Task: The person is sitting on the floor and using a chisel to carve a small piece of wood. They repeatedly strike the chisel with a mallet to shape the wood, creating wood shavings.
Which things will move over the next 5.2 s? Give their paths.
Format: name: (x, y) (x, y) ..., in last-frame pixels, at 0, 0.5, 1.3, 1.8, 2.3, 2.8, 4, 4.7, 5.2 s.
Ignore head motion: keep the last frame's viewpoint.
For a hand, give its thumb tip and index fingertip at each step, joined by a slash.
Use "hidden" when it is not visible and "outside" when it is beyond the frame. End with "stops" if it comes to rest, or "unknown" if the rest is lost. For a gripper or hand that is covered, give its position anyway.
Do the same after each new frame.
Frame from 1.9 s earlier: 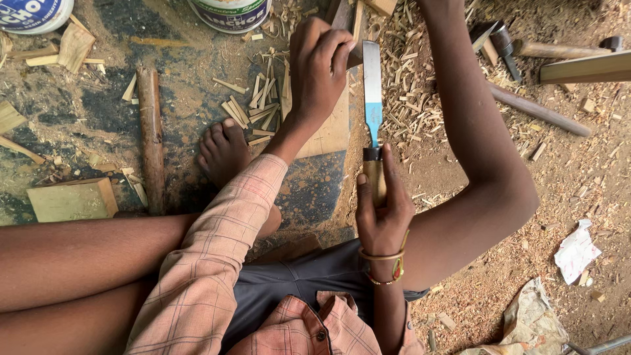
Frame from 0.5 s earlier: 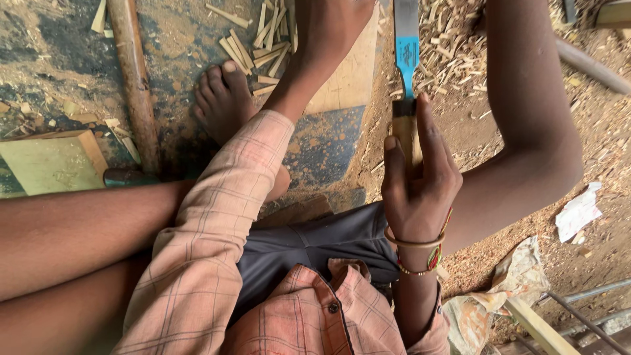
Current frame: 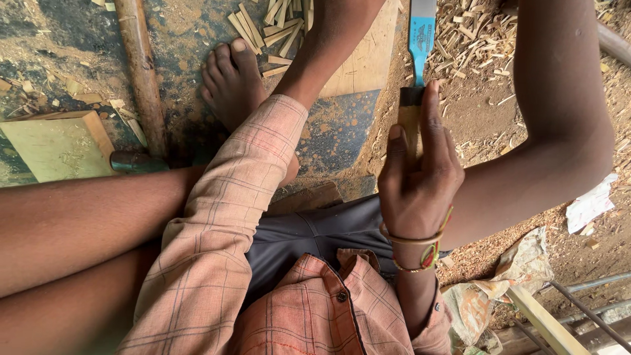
blue chisel with wooden handle: (421, 47) (410, 33) (419, 58) (398, 41) (410, 57) (403, 46) (401, 47) (394, 24) (409, 64)
right hand: (401, 129)/(433, 88) (381, 113)/(420, 72) (398, 142)/(434, 87) (371, 112)/(408, 72) (393, 128)/(428, 98) (386, 122)/(419, 86) (385, 122)/(418, 86) (374, 92)/(399, 64) (397, 129)/(422, 97)

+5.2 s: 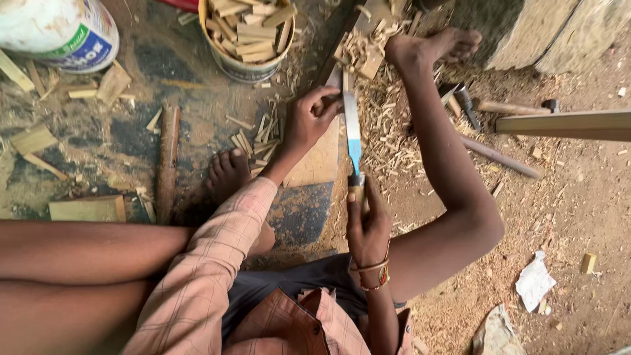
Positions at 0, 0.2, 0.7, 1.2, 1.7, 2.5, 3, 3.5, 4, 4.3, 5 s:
blue chisel with wooden handle: (355, 153) (356, 148) (353, 148) (343, 142) (334, 123) (344, 144) (340, 130) (346, 128) (347, 149) (342, 140) (344, 138)
small thin wooden peg: (346, 82) (340, 80) (338, 73) (333, 69) (333, 60) (333, 71) (339, 65) (335, 78) (335, 76) (335, 70) (334, 68)
left hand: (336, 106)/(335, 92) (336, 103)/(334, 86) (330, 91)/(330, 85) (324, 87)/(325, 86) (321, 84)/(323, 84) (324, 88)/(323, 87) (327, 91)/(326, 89) (327, 96)/(328, 90) (325, 94)/(327, 83) (326, 95)/(326, 83) (327, 90)/(330, 67)
right hand: (353, 195)/(368, 174) (354, 193)/(372, 173) (351, 193)/(369, 173) (343, 180)/(361, 159) (327, 164)/(347, 145) (343, 187)/(361, 167) (334, 171)/(354, 151) (346, 167)/(352, 148) (346, 192)/(360, 173) (341, 183)/(359, 161) (341, 183)/(361, 158)

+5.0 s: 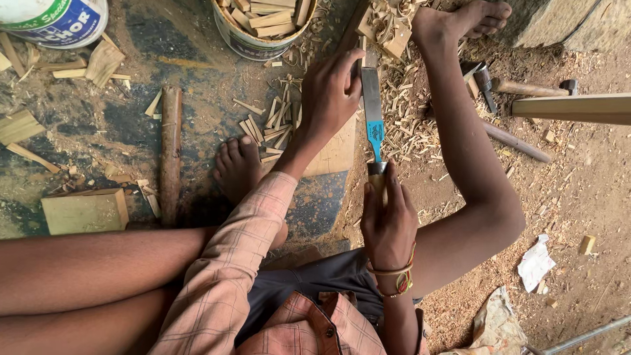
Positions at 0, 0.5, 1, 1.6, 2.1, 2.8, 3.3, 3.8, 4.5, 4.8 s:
blue chisel with wooden handle: (376, 136) (375, 135) (375, 136) (374, 131) (372, 130) (367, 110) (377, 126) (368, 104) (387, 149) (458, 149)
left hand: (353, 78)/(359, 53) (352, 80)/(364, 51) (359, 75)/(360, 50) (360, 70)/(356, 35) (355, 75)/(339, 35) (356, 79)/(336, 42) (353, 69)/(339, 36) (353, 69)/(339, 37) (359, 81)/(364, 61) (393, 110)/(402, 102)
right hand: (371, 185)/(393, 158) (373, 184)/(395, 158) (374, 187)/(393, 162) (371, 179)/(391, 154) (370, 176)/(388, 151) (364, 161)/(383, 136) (378, 176)/(396, 148) (362, 148)/(382, 126) (377, 196)/(396, 174) (431, 186)/(445, 173)

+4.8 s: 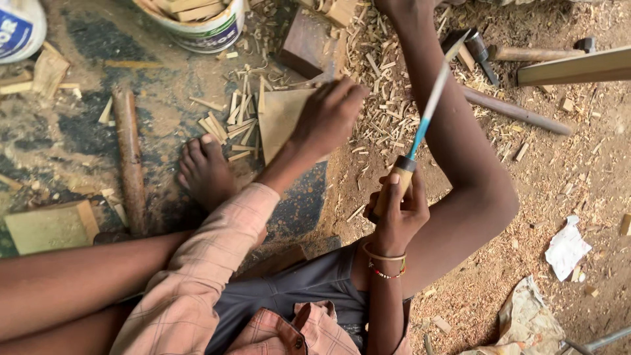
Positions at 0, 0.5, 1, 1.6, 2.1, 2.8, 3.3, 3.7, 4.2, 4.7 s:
blue chisel with wooden handle: (421, 132) (422, 121) (405, 125) (371, 132) (369, 129) (353, 124) (327, 139) (325, 132) (330, 130) (326, 110)
small thin wooden peg: hidden hidden (362, 74) (314, 85) (317, 73) (321, 52) (323, 51) (324, 50) (325, 49) (323, 40)
left hand: (356, 97)/(364, 88) (376, 72)/(383, 63) (354, 86)/(354, 78) (309, 93)/(313, 79) (336, 96)/(342, 80) (319, 33)/(318, 30) (315, 11)/(316, 15) (326, 11)/outside (312, 77)/(308, 67) (313, 73)/(308, 72)
right hand: (394, 175)/(412, 159) (395, 158)/(409, 146) (380, 164)/(393, 148) (356, 176)/(369, 156) (355, 171)/(366, 152) (338, 178)/(358, 151) (324, 192)/(339, 160) (324, 186)/(337, 153) (328, 185)/(342, 151) (320, 164)/(337, 133)

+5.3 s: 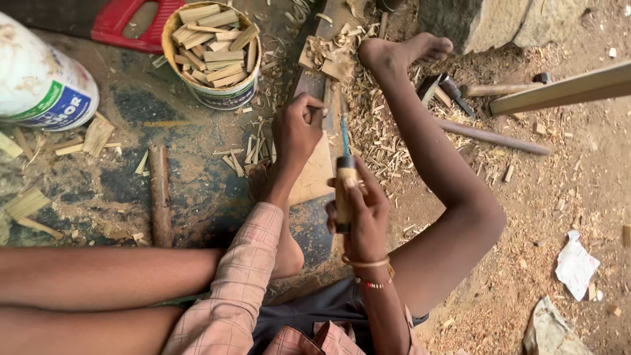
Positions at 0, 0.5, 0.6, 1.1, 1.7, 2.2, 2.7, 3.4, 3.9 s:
blue chisel with wooden handle: (345, 144) (348, 161) (344, 156) (340, 152) (331, 147) (334, 150) (338, 150) (318, 122) (338, 150)
small thin wooden peg: (326, 94) (321, 90) (321, 89) (321, 85) (319, 80) (323, 82) (321, 79) (315, 83) (310, 86)
left hand: (324, 111)/(320, 108) (323, 108)/(315, 107) (322, 108)/(314, 104) (323, 106)/(313, 103) (315, 102)/(308, 102) (316, 105)/(308, 107) (315, 101)/(299, 101) (307, 103)/(291, 105) (306, 100)/(297, 89)
right hand: (349, 185)/(354, 156) (345, 216)/(363, 188) (344, 212)/(362, 181) (346, 207)/(359, 176) (335, 203)/(351, 171) (335, 198)/(351, 172) (341, 201)/(356, 173) (319, 178)/(337, 153) (337, 198)/(357, 172)

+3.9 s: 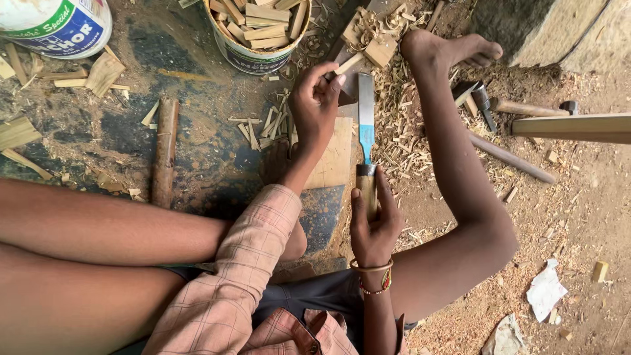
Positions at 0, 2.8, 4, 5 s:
blue chisel with wooden handle: (367, 140) (370, 117) (367, 140) (354, 121)
left hand: (341, 79)/(334, 66) (348, 75)/(328, 58) (351, 75)/(320, 44) (343, 76)/(332, 35)
right hand: (357, 191)/(383, 166) (370, 169)/(390, 140) (360, 194)/(383, 168) (344, 173)/(368, 144)

